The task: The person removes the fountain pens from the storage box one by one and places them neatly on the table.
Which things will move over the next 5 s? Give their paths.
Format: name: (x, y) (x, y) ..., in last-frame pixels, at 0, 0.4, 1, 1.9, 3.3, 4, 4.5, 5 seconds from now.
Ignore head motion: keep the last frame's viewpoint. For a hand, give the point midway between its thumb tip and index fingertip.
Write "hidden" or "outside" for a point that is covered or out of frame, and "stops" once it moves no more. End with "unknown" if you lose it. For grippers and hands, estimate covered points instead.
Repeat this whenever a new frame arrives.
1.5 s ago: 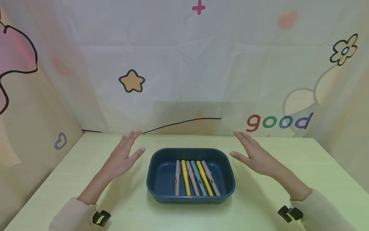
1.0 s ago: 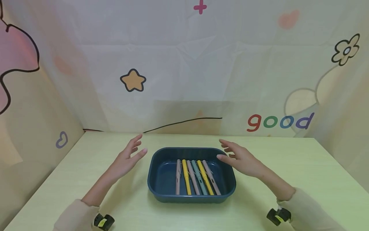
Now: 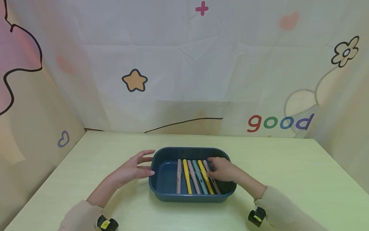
beige-pink fountain pen: (212, 177) (212, 177) (211, 177) (212, 169) (237, 145) (235, 151) (234, 155) (234, 157)
right hand: (208, 165) (210, 167) (210, 172) (208, 157) (235, 138) (233, 144) (232, 148) (231, 149)

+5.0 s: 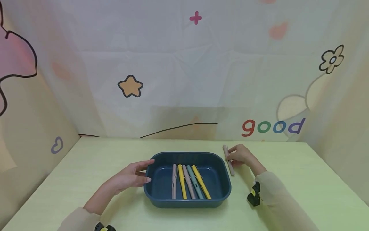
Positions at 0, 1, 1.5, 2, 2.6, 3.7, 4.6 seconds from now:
right hand: (226, 153) (228, 153) (230, 147) (219, 153) (202, 162) (198, 175) (199, 167)

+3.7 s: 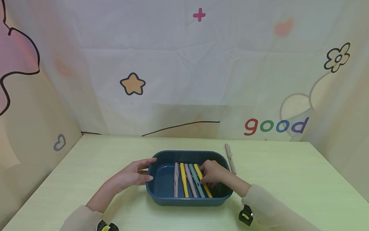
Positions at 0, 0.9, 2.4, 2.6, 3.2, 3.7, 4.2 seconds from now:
yellow fountain pen: (203, 180) (206, 177) (239, 148) (240, 151) (239, 156) stops
right hand: (200, 173) (201, 166) (236, 142) (236, 145) (236, 150) stops

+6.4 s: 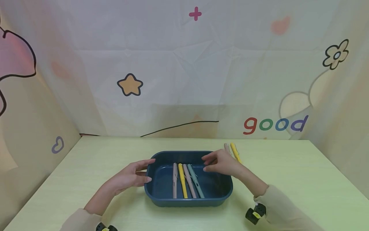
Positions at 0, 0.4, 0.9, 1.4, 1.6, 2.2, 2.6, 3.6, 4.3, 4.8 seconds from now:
teal fountain pen: (196, 181) (196, 181) (196, 181) (196, 180) (197, 181) (201, 174) (203, 165) (226, 147) (244, 148) (246, 152)
right hand: (204, 161) (196, 170) (195, 174) (195, 178) (194, 177) (198, 165) (202, 155) (225, 139) (241, 142) (244, 148)

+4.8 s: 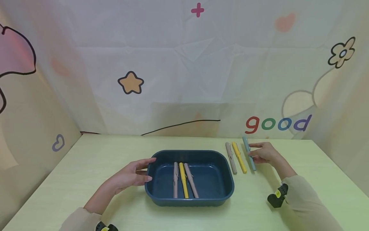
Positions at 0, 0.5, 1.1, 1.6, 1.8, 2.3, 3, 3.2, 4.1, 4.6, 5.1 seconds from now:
teal fountain pen: (249, 153) (248, 156) (247, 157) stops
right hand: (246, 147) (245, 150) (244, 152) (246, 152) (247, 151) (243, 143) (219, 149) (212, 154) (193, 171) (191, 175) (192, 175)

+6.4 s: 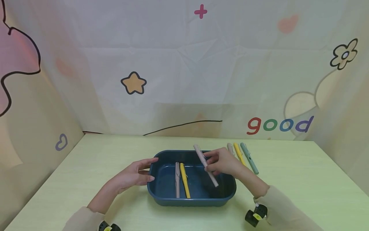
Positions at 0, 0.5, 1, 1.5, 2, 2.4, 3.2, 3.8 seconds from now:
pale pink fountain pen: (206, 166) (214, 157) (227, 151) (242, 148) (255, 150) (259, 153) (258, 157) (259, 158)
right hand: (205, 159) (213, 152) (224, 145) (239, 142) (251, 145) (255, 148) (256, 152) (256, 153)

